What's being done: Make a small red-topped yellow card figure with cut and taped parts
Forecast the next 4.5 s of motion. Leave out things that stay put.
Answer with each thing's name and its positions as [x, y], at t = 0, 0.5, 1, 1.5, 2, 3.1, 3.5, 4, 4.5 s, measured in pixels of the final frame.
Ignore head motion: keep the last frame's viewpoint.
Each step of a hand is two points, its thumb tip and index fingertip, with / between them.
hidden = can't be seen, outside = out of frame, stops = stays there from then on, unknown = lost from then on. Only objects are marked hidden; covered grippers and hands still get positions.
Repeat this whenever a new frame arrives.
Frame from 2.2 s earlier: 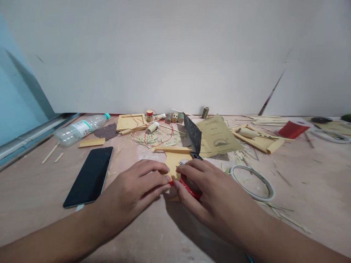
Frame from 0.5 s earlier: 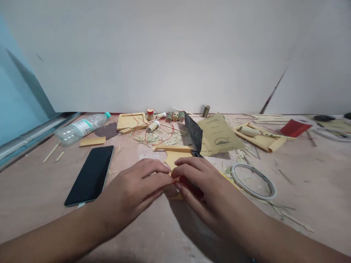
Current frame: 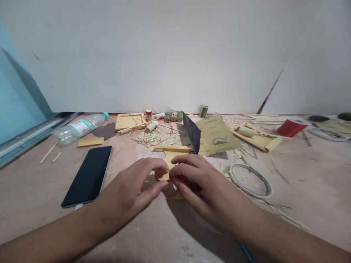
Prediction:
small bamboo tube with yellow cap and red band: [164, 178] [163, 174] [162, 173] [162, 175] [163, 174] [163, 181] [164, 184] [163, 183] [160, 189]
thin red tape roll: [189, 186] [188, 184] [185, 180] [185, 180] [185, 180] [192, 190] [190, 189] [193, 186] [193, 200]
left hand: [162, 181]/[167, 172] [162, 178]/[166, 170] [163, 178]/[167, 170] [168, 181]/[166, 167] [169, 180]/[165, 160] [164, 189]/[172, 181] [172, 188]/[170, 185] [172, 189]/[168, 188] [159, 195]/[167, 199]
right hand: [178, 179]/[167, 183] [175, 177]/[169, 180] [173, 176]/[166, 176] [171, 181]/[169, 178] [172, 181]/[167, 176] [179, 186]/[171, 189] [177, 185]/[170, 188] [178, 185]/[174, 184] [175, 200]/[173, 198]

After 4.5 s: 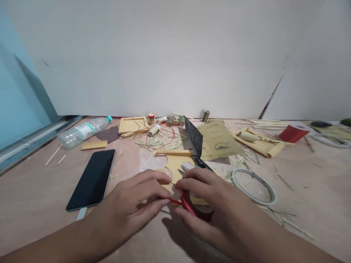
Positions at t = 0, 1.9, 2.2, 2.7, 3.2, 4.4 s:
small bamboo tube with yellow cap and red band: [165, 193] [141, 184] [142, 184] [140, 181] [141, 170] [167, 186]
thin red tape roll: [197, 205] [144, 215] [143, 215] [143, 212] [176, 226] [176, 226]
pink-handled snips: [188, 167] [196, 202] [190, 201] [186, 202] [232, 173] [249, 177]
left hand: [164, 199]/[172, 203] [153, 188]/[158, 172] [153, 187]/[158, 172] [154, 182]/[158, 168] [151, 172]/[155, 154] [162, 201]/[163, 173]
right hand: [179, 205]/[177, 202] [179, 207]/[207, 222] [170, 205]/[190, 224] [166, 198]/[185, 221] [221, 172]/[227, 181] [176, 196]/[167, 185]

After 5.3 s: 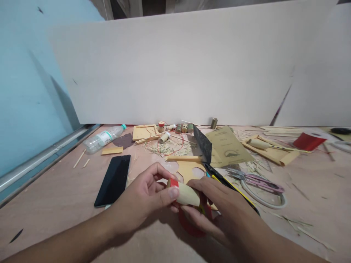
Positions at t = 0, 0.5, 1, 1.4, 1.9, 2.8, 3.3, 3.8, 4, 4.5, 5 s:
small bamboo tube with yellow cap and red band: [184, 194] [187, 199] [186, 200] [186, 202] [184, 199] [176, 187] [170, 184] [174, 189] [173, 190] [180, 194] [182, 189]
thin red tape roll: [194, 221] [194, 221] [194, 221] [194, 221] [194, 221] [196, 206] [282, 158] [304, 169] [312, 174] stops
left hand: [181, 187]/[174, 184] [182, 197]/[186, 185] [181, 191]/[187, 195] [184, 190]/[188, 197] [185, 200]/[186, 191] [182, 198]/[179, 180] [174, 187]/[172, 181] [176, 197]/[172, 186] [177, 201]/[169, 195] [178, 187]/[182, 176] [191, 213]/[184, 175]
right hand: [188, 204]/[186, 198] [193, 215]/[192, 215] [189, 215]/[188, 215] [190, 218]/[189, 218] [187, 213]/[186, 215] [195, 227]/[183, 202] [266, 153]/[262, 154] unknown

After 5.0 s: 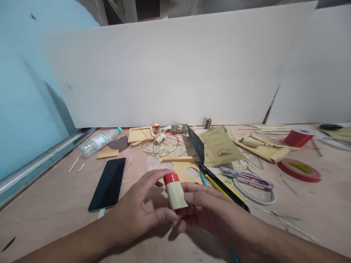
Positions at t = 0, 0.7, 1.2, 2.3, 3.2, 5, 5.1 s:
small bamboo tube with yellow cap and red band: [175, 191] [175, 196] [174, 196] [149, 175] stops
yellow card sheet with cut-out holes: [185, 174] [185, 174] [185, 174] [185, 174] [191, 182] outside outside
left hand: [180, 213]/[176, 176] [180, 216]/[172, 179] [175, 209]/[173, 176] [157, 180]/[155, 162] [182, 159]/[181, 152] [163, 216]/[164, 221] [171, 218]/[168, 234]
right hand: [181, 197]/[166, 195] [181, 190]/[176, 178] [174, 208]/[175, 187] [218, 196]/[208, 191] [210, 194]/[218, 195] unknown

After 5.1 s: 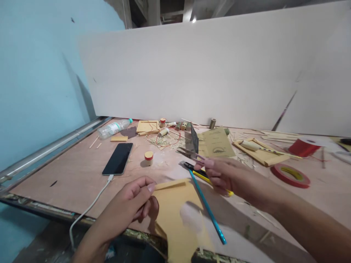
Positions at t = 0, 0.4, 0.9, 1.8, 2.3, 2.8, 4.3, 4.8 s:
pink-handled snips: hidden [194, 181] [194, 174] [201, 177] [198, 185] [194, 185] stops
yellow card sheet with cut-out holes: [177, 217] [175, 214] [171, 208] [157, 204] [152, 199] [158, 203] [163, 206] [162, 206]
left hand: [158, 183]/[155, 194] [175, 178]/[167, 188] [172, 190]/[174, 194] [156, 184]/[151, 205] [153, 180]/[150, 191] [160, 185]/[154, 202] [164, 184]/[159, 208] [162, 183]/[154, 208]

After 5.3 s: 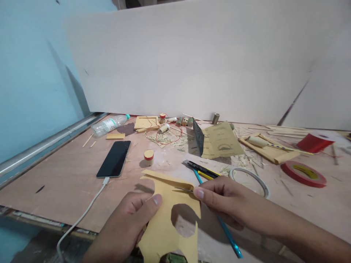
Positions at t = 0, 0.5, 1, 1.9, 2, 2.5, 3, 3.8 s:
pink-handled snips: [195, 191] [196, 192] [192, 192] [184, 195] [183, 195] [185, 194] [198, 187] [200, 199]
yellow card sheet with cut-out holes: [169, 220] [173, 223] [176, 224] [184, 231] [184, 232] [183, 230] [181, 227] [246, 130]
narrow folded yellow card strip: hidden hidden hidden hidden hidden [181, 181] [180, 175] [173, 193]
left hand: [168, 192]/[159, 221] [171, 193]/[167, 223] [173, 197]/[167, 227] [184, 210]/[169, 239] [186, 213]/[170, 238] [183, 209]/[171, 238] [183, 209]/[167, 238] [237, 125]/[237, 138]
right hand: [188, 191]/[205, 216] [188, 194]/[217, 208] [187, 191]/[214, 205] [179, 197]/[186, 220] [178, 195]/[185, 219] [178, 191]/[198, 216] [189, 171]/[201, 203] [191, 184]/[197, 222]

